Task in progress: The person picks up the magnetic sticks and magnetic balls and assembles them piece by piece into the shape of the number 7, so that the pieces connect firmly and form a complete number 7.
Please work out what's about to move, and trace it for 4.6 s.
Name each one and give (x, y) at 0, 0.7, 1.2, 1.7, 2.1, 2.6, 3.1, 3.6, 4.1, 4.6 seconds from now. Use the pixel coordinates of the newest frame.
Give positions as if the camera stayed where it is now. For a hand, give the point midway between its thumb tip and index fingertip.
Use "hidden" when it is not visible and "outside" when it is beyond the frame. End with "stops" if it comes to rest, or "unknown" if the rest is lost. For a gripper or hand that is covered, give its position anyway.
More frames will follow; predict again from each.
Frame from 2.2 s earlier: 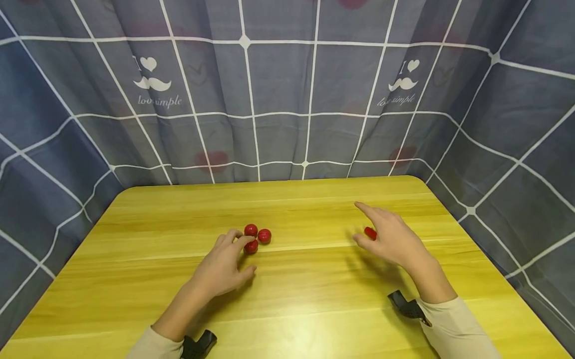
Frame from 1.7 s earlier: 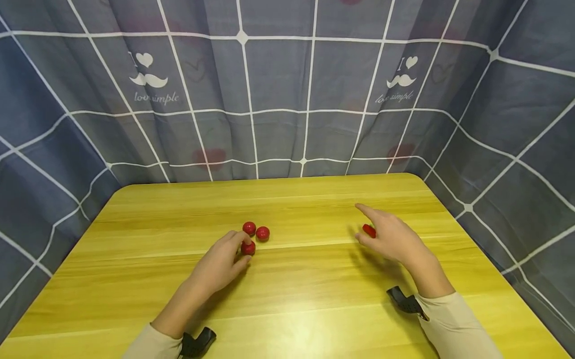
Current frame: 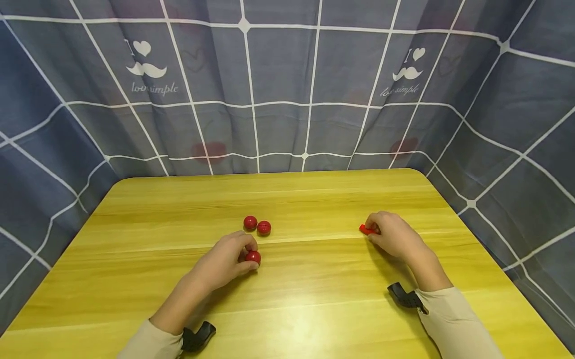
red magnetic stick: (367, 230) (364, 237) (355, 239) (344, 244) (331, 252) (316, 257) (301, 261) (290, 263) (280, 264) (275, 264)
right hand: (368, 235) (366, 241) (354, 242) (342, 248) (331, 257) (316, 262) (299, 265) (288, 267) (278, 268) (277, 267)

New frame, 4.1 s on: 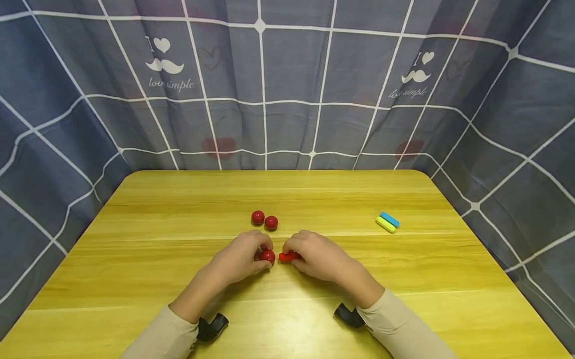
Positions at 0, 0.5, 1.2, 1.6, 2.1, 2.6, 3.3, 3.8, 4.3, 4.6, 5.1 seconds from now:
red magnetic ball: (271, 222) (271, 222) (271, 222) (271, 222) (271, 222) (271, 222) (268, 226) (268, 229) (282, 231) (290, 233) (299, 238)
right hand: (286, 260) (285, 260) (284, 251) (283, 239) (279, 230) (272, 220) (267, 225) (263, 232) (282, 234) (289, 235) (299, 239)

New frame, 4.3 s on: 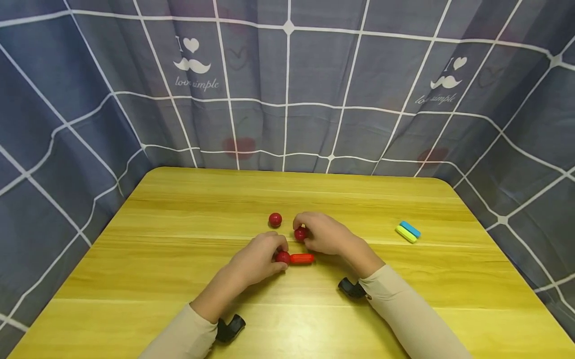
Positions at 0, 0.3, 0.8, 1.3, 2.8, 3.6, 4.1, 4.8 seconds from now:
red magnetic ball: (300, 234) (308, 237) (317, 242) (322, 250) stops
right hand: (300, 237) (307, 239) (318, 244) (322, 252) (363, 250) (395, 242) (402, 241) (403, 240)

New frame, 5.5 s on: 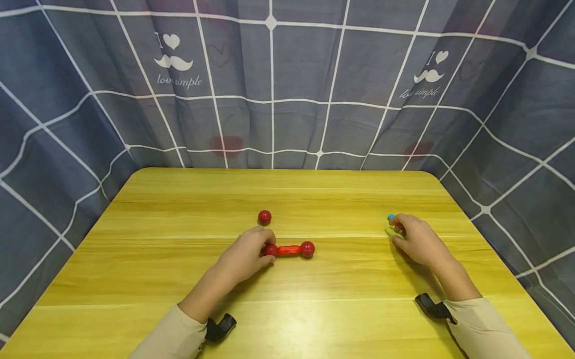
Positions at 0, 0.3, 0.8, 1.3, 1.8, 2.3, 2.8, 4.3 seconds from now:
yellow-green magnetic stick: (394, 233) (394, 237) (391, 242) (381, 246) (362, 253) (348, 257) (338, 262) (302, 268)
right hand: (392, 232) (394, 237) (392, 248) (384, 252) (365, 259) (352, 264) (341, 269) (299, 273)

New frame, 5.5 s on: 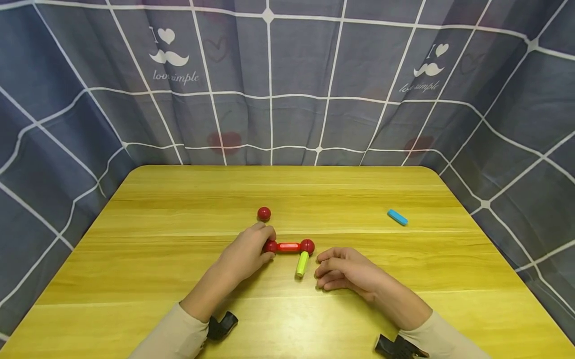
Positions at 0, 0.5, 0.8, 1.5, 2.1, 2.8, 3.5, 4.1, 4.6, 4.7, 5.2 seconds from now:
blue magnetic stick: (397, 217) (397, 217) (397, 217) (396, 214) (395, 216) (379, 223) (346, 250) (328, 274) (320, 284) (319, 287) (309, 291)
right hand: (318, 265) (345, 239) (361, 227) (393, 211) (394, 218) (377, 226) (343, 253) (325, 278) (316, 287) (314, 290) (306, 297)

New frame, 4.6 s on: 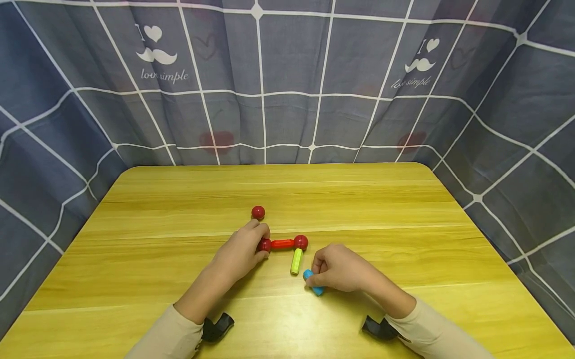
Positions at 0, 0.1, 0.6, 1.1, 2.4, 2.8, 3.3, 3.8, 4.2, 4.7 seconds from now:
red magnetic ball: (264, 245) (264, 245) (264, 245) (264, 245) (264, 245) (264, 245) (265, 245) (268, 243) (269, 235) (269, 234)
red magnetic ball: (301, 242) (301, 242) (301, 242) (301, 242) (301, 242) (301, 242) (301, 242) (301, 242) (305, 234) (306, 231)
red magnetic stick: (282, 244) (282, 244) (282, 244) (282, 244) (282, 244) (282, 244) (282, 244) (282, 244) (287, 235) (288, 233)
yellow-green magnetic stick: (296, 261) (296, 261) (296, 261) (296, 261) (296, 261) (296, 261) (296, 261) (296, 261) (301, 251) (303, 242)
blue magnetic stick: (314, 282) (312, 286) (302, 290) (298, 292) (298, 295) (295, 291) (293, 285) (295, 284) (296, 275) (296, 272)
right hand: (310, 286) (308, 289) (300, 296) (295, 298) (297, 295) (293, 293) (296, 290) (298, 285) (299, 274) (306, 257)

